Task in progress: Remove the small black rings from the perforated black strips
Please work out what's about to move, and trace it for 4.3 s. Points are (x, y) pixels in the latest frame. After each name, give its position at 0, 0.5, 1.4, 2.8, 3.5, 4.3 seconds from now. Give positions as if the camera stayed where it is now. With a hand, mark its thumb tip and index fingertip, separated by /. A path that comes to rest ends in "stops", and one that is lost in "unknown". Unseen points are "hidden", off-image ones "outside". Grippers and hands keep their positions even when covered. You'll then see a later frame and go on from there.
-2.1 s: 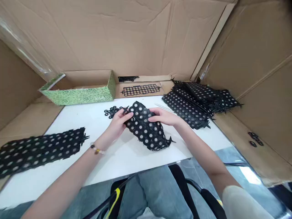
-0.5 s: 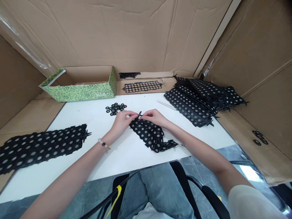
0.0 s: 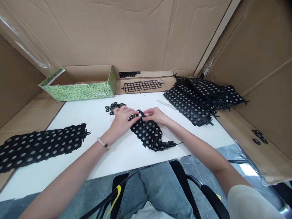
perforated black strip: (149, 132) (147, 131) (152, 131) (146, 128) (143, 126) (142, 123)
left hand: (139, 116)/(139, 114) (121, 104)/(122, 103) (139, 116)/(138, 112) (133, 111)/(134, 112) (137, 114)/(139, 114) (113, 102)/(116, 104)
right hand: (143, 121)/(142, 116) (142, 119)/(144, 117) (143, 118)/(142, 115) (142, 119)/(144, 118) (141, 119)/(142, 119) (145, 115)/(148, 117)

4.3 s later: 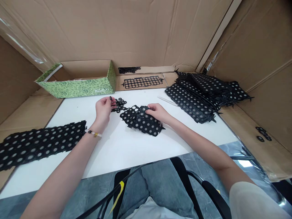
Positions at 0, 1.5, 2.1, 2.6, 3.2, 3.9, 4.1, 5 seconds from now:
perforated black strip: (142, 120) (141, 120) (140, 121) (139, 117) (138, 119) (140, 121) (136, 119) (136, 118)
left hand: (112, 99)/(116, 100) (115, 99)/(118, 102) (137, 110)/(138, 112) (127, 104)/(127, 102) (131, 105)/(133, 108) (142, 116)/(141, 112) (135, 108)/(137, 113) (143, 115)/(141, 113)
right hand: (146, 112)/(148, 114) (144, 114)/(146, 117) (141, 115)/(144, 118) (143, 110)/(147, 111) (141, 113)/(138, 115) (139, 113)/(143, 116) (139, 114)/(140, 116) (140, 112)/(144, 116)

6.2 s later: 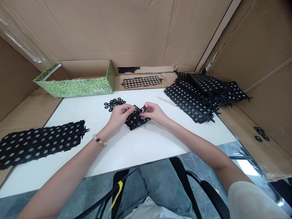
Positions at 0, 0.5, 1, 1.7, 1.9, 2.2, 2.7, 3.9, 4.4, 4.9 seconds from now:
left hand: (133, 107)/(135, 109) (138, 112)/(137, 110) (119, 100)/(125, 103) (132, 106)/(133, 108) (119, 101)/(120, 99) (140, 114)/(139, 116) (122, 101)/(122, 98) (141, 114)/(141, 114) (130, 107)/(130, 103) (119, 102)/(121, 102)
right hand: (139, 116)/(145, 112) (140, 114)/(147, 113) (140, 114)/(148, 112) (144, 115)/(150, 112) (146, 117)/(149, 115) (146, 114)/(150, 110) (149, 111)/(147, 106) (144, 116)/(144, 106) (150, 114)/(145, 104) (152, 115)/(144, 105)

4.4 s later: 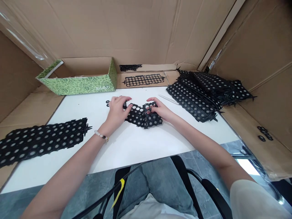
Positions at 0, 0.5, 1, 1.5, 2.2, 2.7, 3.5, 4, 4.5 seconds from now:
left hand: (132, 105)/(132, 101) (121, 100)/(123, 99) (143, 119)/(144, 116) (129, 106)/(129, 107) (125, 101)/(127, 98) (145, 114)/(146, 112) (127, 101)/(129, 101) (140, 110)/(142, 114) (121, 101)/(121, 97)
right hand: (152, 112)/(148, 102) (154, 113)/(147, 103) (147, 106)/(146, 103) (153, 116)/(150, 114) (153, 114)/(151, 108) (146, 115)/(144, 105) (149, 112)/(145, 102) (147, 113)/(139, 100) (146, 112)/(144, 101)

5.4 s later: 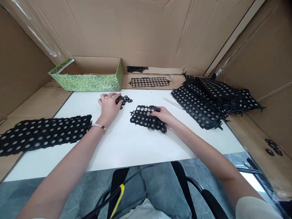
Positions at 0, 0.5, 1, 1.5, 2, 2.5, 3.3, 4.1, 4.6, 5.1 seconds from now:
perforated black strip: (147, 119) (150, 120) (150, 118) (151, 120) (150, 119) (152, 119) (153, 119) (155, 119) (151, 115) (152, 119)
left hand: (122, 99)/(122, 96) (145, 116)/(144, 116) (127, 102)/(129, 102) (144, 114)/(144, 114) (131, 103)/(133, 101) (141, 110)/(140, 109) (144, 114)/(145, 113) (147, 116)/(146, 112) (128, 100)/(128, 97) (143, 110)/(145, 110)
right hand: (151, 114)/(148, 111) (152, 117)/(145, 104) (155, 116)/(149, 105) (155, 118)/(147, 104) (157, 118)/(148, 106) (154, 113)/(146, 107) (149, 114)/(150, 113) (149, 112)/(152, 111) (150, 113)/(152, 111) (149, 114)/(148, 110)

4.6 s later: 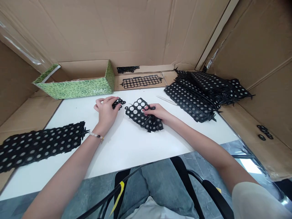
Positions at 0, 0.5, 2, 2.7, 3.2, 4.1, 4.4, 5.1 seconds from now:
perforated black strip: (144, 116) (146, 119) (145, 117) (151, 111) (154, 111) (146, 119) stops
small black ring: hidden hidden hidden (136, 112) (131, 107) (126, 101) stops
left hand: (120, 102)/(120, 99) (136, 111)/(138, 111) (124, 105)/(128, 105) (135, 116)/(139, 110) (132, 115)/(135, 111) (136, 111)/(137, 113) (114, 100)/(116, 101) (138, 115)/(137, 112)
right hand: (143, 113)/(145, 111) (142, 115)/(141, 110) (145, 113)/(141, 106) (155, 106)/(154, 101) (156, 104)/(156, 99) (141, 119)/(143, 115) (142, 118)/(145, 114) (141, 116)/(139, 110)

